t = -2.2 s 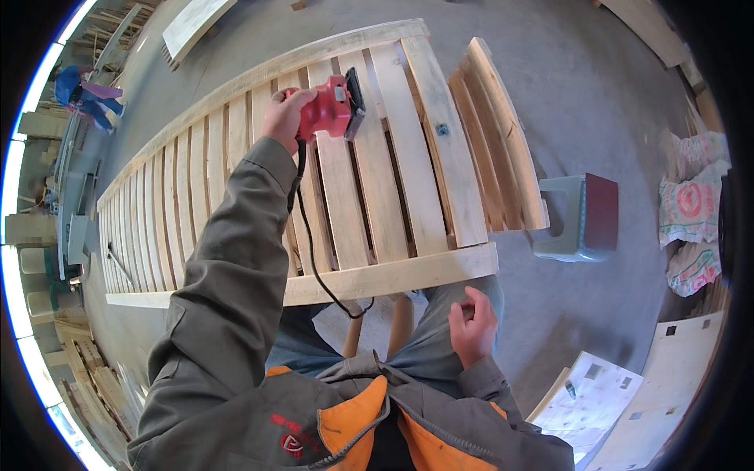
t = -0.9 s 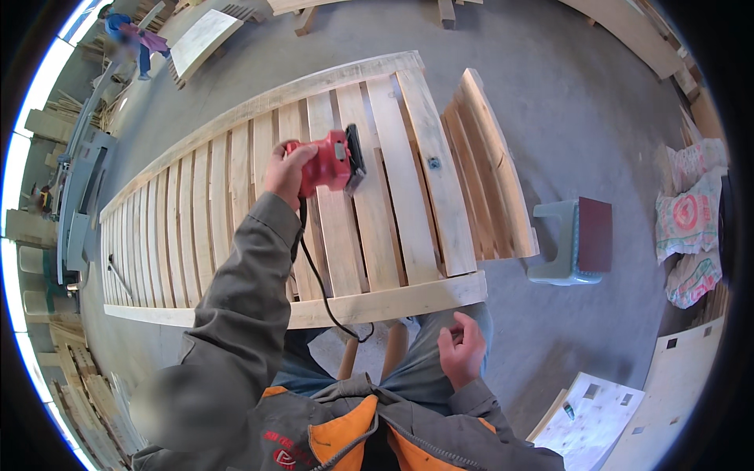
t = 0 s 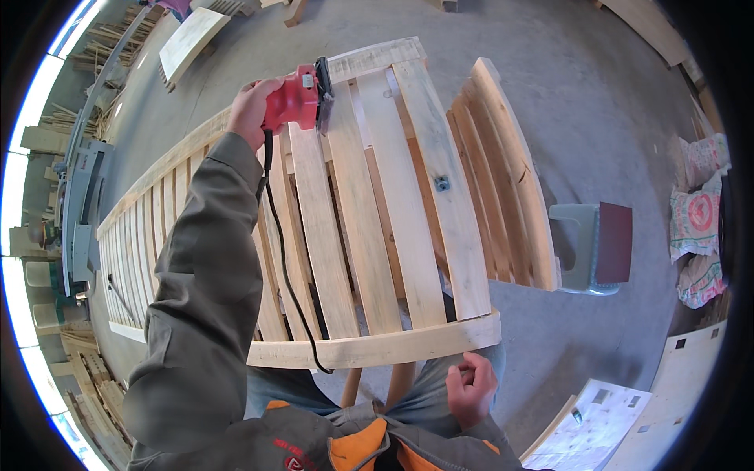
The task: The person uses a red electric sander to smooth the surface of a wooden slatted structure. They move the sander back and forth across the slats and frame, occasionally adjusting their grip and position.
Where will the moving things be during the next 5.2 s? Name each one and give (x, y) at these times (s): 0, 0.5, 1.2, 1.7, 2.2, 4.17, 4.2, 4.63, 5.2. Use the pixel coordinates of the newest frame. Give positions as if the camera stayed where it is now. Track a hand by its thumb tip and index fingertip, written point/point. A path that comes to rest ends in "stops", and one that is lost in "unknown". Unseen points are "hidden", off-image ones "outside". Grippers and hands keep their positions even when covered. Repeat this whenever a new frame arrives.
red electric sander: (296, 100) (299, 127) (288, 100) (293, 151) (288, 98) (371, 283) (371, 283) (362, 267) (351, 184)
left hand: (280, 79)/(280, 84) (278, 108)/(276, 111) (268, 84)/(274, 88) (267, 133)/(273, 133) (269, 80)/(278, 85) (347, 279)/(335, 256) (348, 279)/(336, 257) (342, 261)/(327, 239) (325, 171)/(319, 168)

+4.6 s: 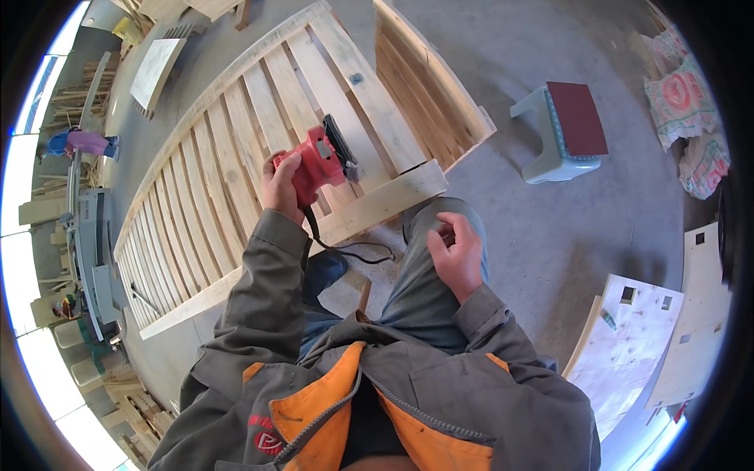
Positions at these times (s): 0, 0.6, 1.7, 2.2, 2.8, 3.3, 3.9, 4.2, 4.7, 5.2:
red electric sander: (316, 161) (297, 108) (334, 172) (308, 128) (282, 72) (274, 53) (275, 55) (281, 69) (299, 105) (322, 151)
left hand: (294, 153)/(286, 150) (273, 102)/(272, 105) (310, 168)/(302, 165) (284, 121)/(279, 122) (262, 62)/(261, 69) (255, 45)/(256, 50) (256, 45)/(257, 50) (261, 60)/(262, 65) (277, 97)/(275, 100) (300, 147)/(294, 144)

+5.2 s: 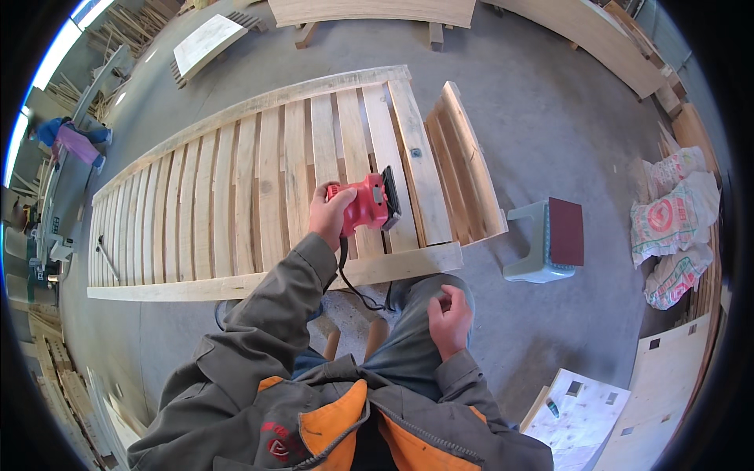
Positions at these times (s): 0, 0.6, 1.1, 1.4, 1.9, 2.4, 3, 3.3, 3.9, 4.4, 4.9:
red electric sander: (365, 201) (366, 224) (374, 165) (378, 144) (372, 156) (377, 146) (370, 111) (365, 98) (362, 88) (367, 106) (362, 87)
left hand: (351, 190)/(340, 184) (349, 212)/(338, 204) (356, 150)/(350, 150) (356, 130)/(357, 132) (351, 141)/(351, 143) (363, 132)/(359, 134) (354, 95)/(357, 100) (351, 81)/(354, 86) (351, 70)/(355, 75) (349, 91)/(356, 96) (347, 70)/(352, 77)

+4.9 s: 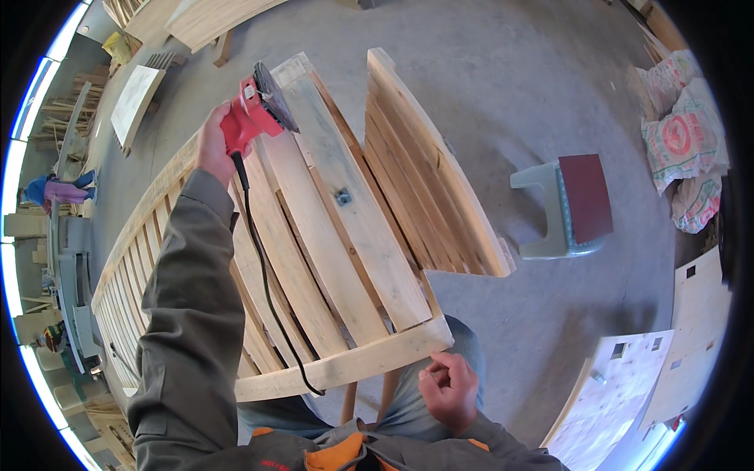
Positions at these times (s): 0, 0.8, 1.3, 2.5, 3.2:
red electric sander: (256, 111) (256, 112) (252, 111) (281, 174) (263, 137)
left hand: (225, 102)/(238, 104) (229, 100)/(242, 105) (224, 97)/(239, 102) (247, 167)/(262, 170) (229, 125)/(248, 127)

